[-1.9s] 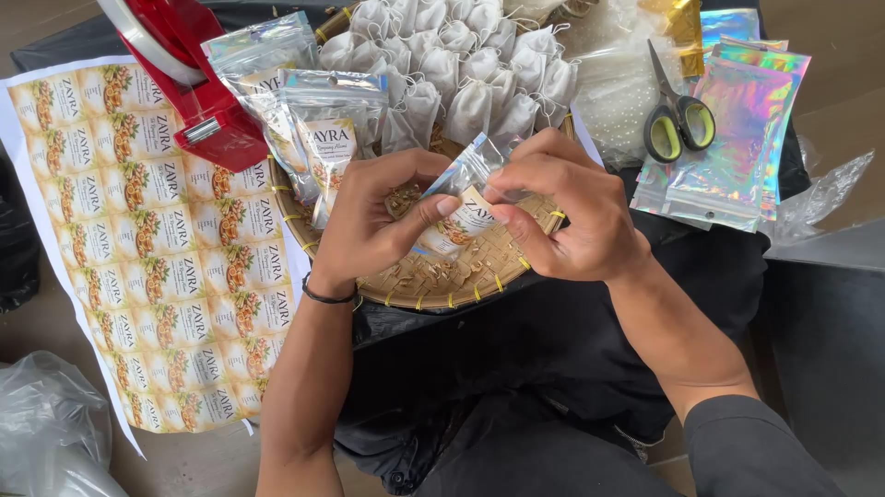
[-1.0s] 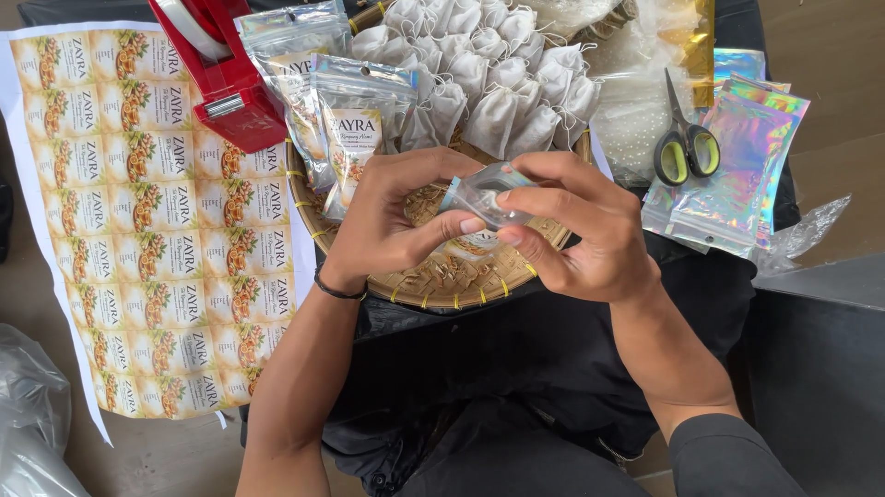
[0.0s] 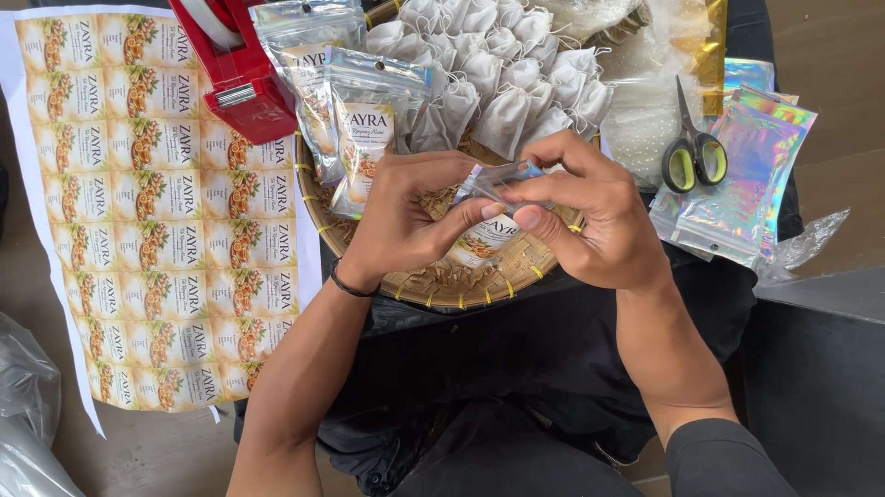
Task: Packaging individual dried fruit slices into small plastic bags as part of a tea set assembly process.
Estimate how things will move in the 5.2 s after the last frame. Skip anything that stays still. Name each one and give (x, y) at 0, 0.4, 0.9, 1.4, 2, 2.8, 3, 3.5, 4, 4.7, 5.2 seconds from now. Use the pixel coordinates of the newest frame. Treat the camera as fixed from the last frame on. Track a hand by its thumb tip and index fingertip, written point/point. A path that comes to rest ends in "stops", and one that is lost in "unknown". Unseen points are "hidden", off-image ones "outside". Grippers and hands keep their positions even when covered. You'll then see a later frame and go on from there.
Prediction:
silver ZAYRA zip pouch: (491, 214) (489, 211) (493, 215) (488, 222) (488, 222) (485, 224) (485, 224) (480, 223) (479, 223) (473, 216) (473, 218)
left hand: (498, 214)/(494, 189) (496, 197)/(494, 191) (492, 185)/(494, 201) (487, 185)/(489, 201) (485, 182)/(487, 202) (483, 182)/(482, 203) (487, 184)/(482, 206) (482, 183)/(477, 201) (482, 180)/(474, 198) stops
right hand: (518, 217)/(507, 202) (517, 198)/(529, 186) (512, 186)/(515, 194) (506, 182)/(509, 200) (512, 181)/(514, 202) (506, 182)/(511, 207) (505, 184)/(514, 212) (498, 188)/(501, 202) (510, 184)/(512, 202) stops

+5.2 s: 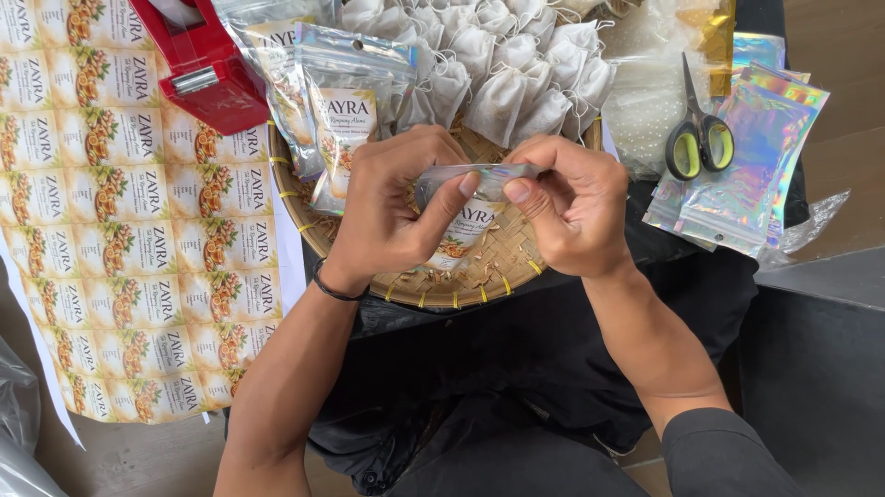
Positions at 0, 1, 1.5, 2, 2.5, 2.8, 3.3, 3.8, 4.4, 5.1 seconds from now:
silver ZAYRA zip pouch: (467, 214) (466, 213) (467, 211) (478, 197) (473, 194) (483, 193) (460, 175) (479, 154) (279, 184) (300, 158)
left hand: (474, 170)/(465, 199) (476, 172)/(478, 194) (479, 167)/(482, 189) (473, 167)/(476, 163) (459, 158)/(446, 174) (471, 163)/(467, 165) (437, 131)/(428, 147) (489, 183)/(461, 127) (286, 209)/(229, 195) (272, 157)/(191, 110)
right hand: (503, 177)/(506, 192) (490, 179)/(496, 186) (493, 180)/(501, 187) (516, 178)/(527, 179) (520, 185)/(530, 179) (527, 168)/(536, 173) (505, 208)/(505, 127) (478, 204)/(499, 137) (502, 169)/(509, 132) (499, 169)/(500, 142)

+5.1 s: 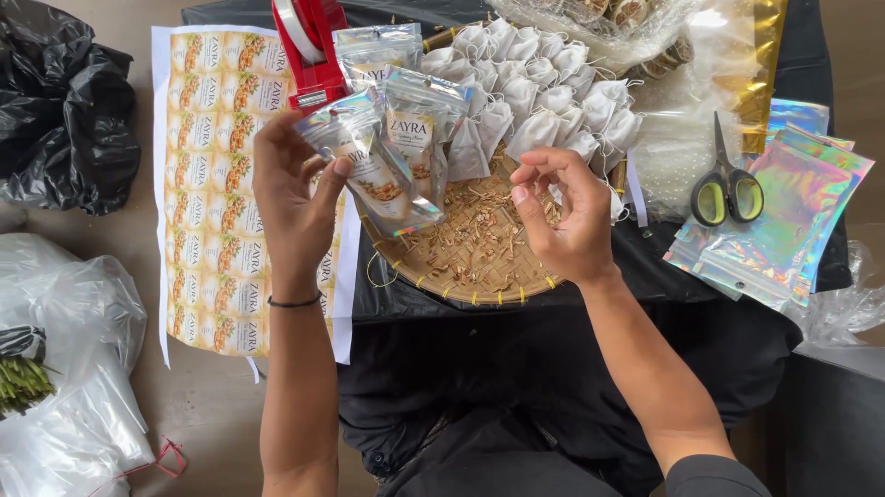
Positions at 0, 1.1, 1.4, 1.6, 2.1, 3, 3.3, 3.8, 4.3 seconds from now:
silver ZAYRA zip pouch: (371, 166) (371, 144) (348, 123) hidden hidden (371, 165) (365, 153) (339, 144) (357, 160)
silver ZAYRA zip pouch: (418, 135) (418, 135) (455, 122) (443, 132) (394, 111) (407, 108) stops
left hand: (347, 152)/(303, 115) (456, 199)/(412, 156) (470, 155)/(451, 58) (468, 141)/(441, 79) (433, 106)/(369, 67) (387, 165)/(320, 132) (392, 159)/(314, 126) (386, 139)/(256, 119) (382, 161)/(261, 139)
right hand: (518, 186)/(520, 163) (513, 183)/(507, 185) (512, 193)/(512, 190) (513, 192)/(511, 189) stops

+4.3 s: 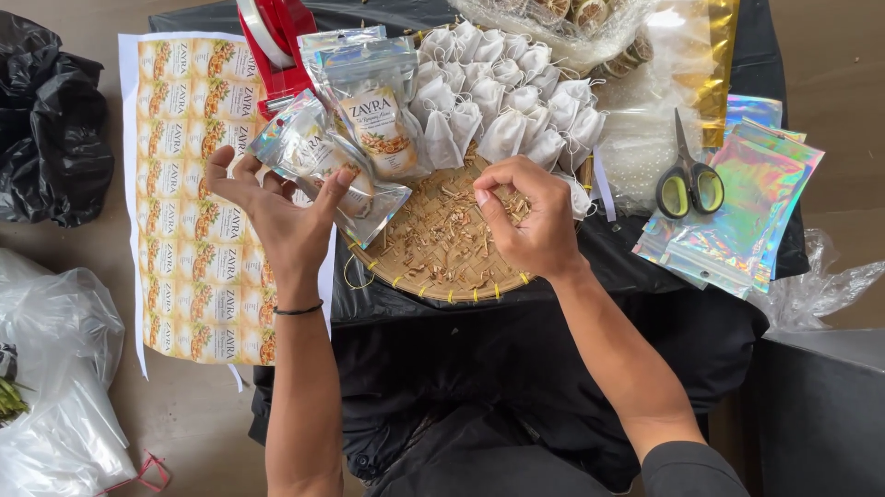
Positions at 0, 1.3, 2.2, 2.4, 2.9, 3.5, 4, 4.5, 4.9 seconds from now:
silver ZAYRA zip pouch: (329, 166) (334, 158) (325, 138) (332, 148) stops
left hand: (353, 167)/(231, 147) (384, 150)/(244, 130) (366, 169)/(273, 137) (375, 180)/(271, 141) (398, 181)/(369, 179) (489, 243)/(481, 241) stops
right hand: (483, 189)/(475, 194) (480, 189)/(475, 193) (479, 189)/(473, 194) (480, 190)/(474, 195) (540, 181)/(533, 180) (701, 166)/(712, 147) (639, 204)/(652, 161) (644, 198)/(645, 180) (624, 194)/(637, 159)

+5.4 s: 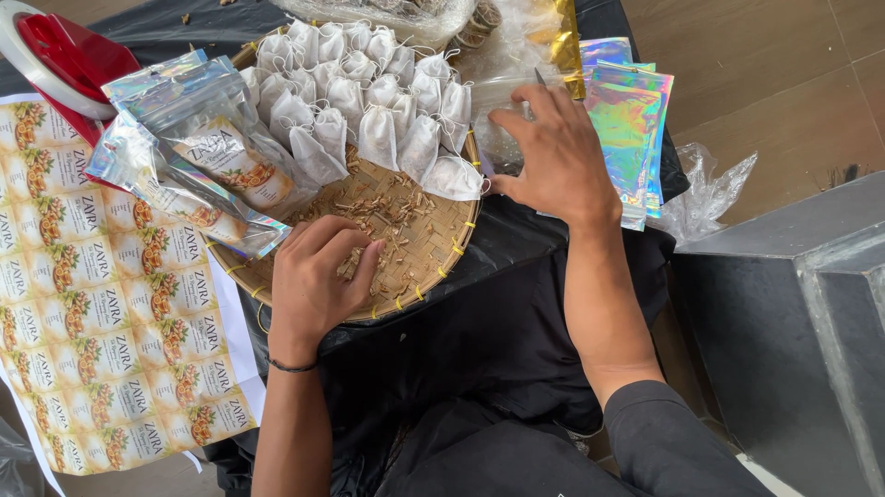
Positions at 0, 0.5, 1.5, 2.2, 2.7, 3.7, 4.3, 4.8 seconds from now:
left hand: (376, 244)/(369, 246) (377, 242)/(367, 245) (375, 243)/(367, 249) (375, 242)/(367, 248) (380, 236)/(366, 253) (382, 236)/(372, 255) (406, 206)/(394, 219) (424, 186)/(404, 198)
right hand: (489, 182)/(495, 118) (517, 141)/(531, 94) (535, 141)/(539, 134) (523, 147)/(526, 136) (534, 156)/(532, 157) (530, 148)/(554, 161) (526, 146)/(560, 172) (540, 172)/(519, 159)

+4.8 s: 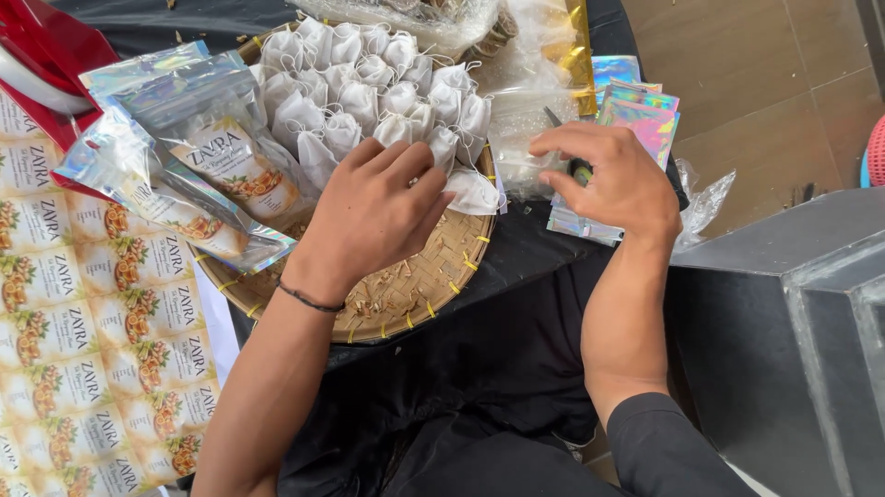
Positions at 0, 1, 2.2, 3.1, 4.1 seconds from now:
small clear plastic bag with white dots: (526, 149) (557, 147) (588, 140) (613, 123) (468, 140)
left hand: (446, 182)/(424, 193) (439, 182)/(419, 187) (440, 183)/(422, 188) (443, 187)/(424, 188) (400, 162)/(397, 165)
right hand: (550, 174)/(534, 160) (571, 156)/(576, 149) (593, 151)/(581, 156) (609, 144)/(601, 135) (491, 198)/(498, 140)

